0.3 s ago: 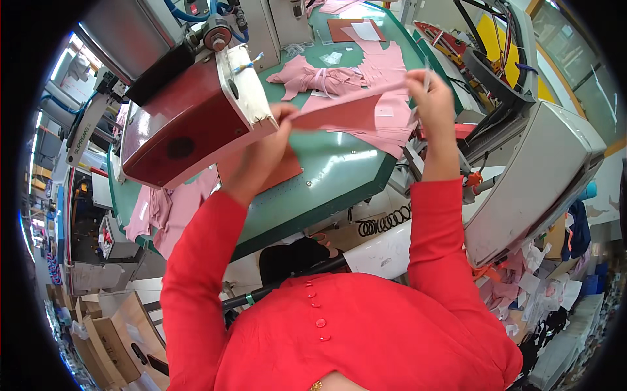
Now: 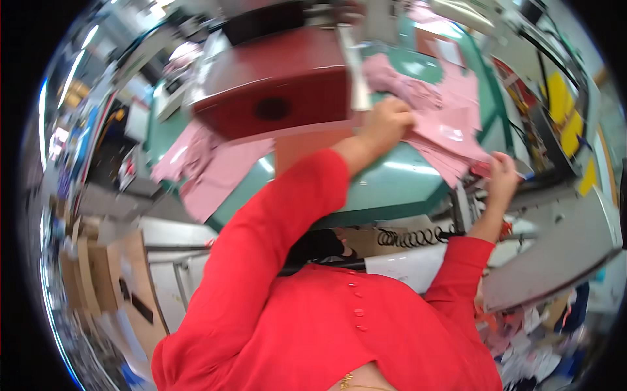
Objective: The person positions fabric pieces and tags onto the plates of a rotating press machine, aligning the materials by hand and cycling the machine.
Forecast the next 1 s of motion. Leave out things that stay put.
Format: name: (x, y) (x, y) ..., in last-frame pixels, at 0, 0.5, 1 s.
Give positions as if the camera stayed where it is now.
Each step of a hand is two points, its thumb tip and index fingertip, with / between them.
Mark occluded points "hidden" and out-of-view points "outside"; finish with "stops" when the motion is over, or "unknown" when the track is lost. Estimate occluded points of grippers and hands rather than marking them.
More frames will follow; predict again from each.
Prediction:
pink fabric piece: (446, 137) (419, 132) (411, 135)
small white paper sheet: (519, 175) (453, 142) (438, 149)
left hand: (406, 123)/(412, 124) (384, 114)/(389, 108) (398, 111)/(398, 94)
right hand: (492, 157)/(494, 155) (461, 149)/(462, 140) (449, 155)/(449, 148)

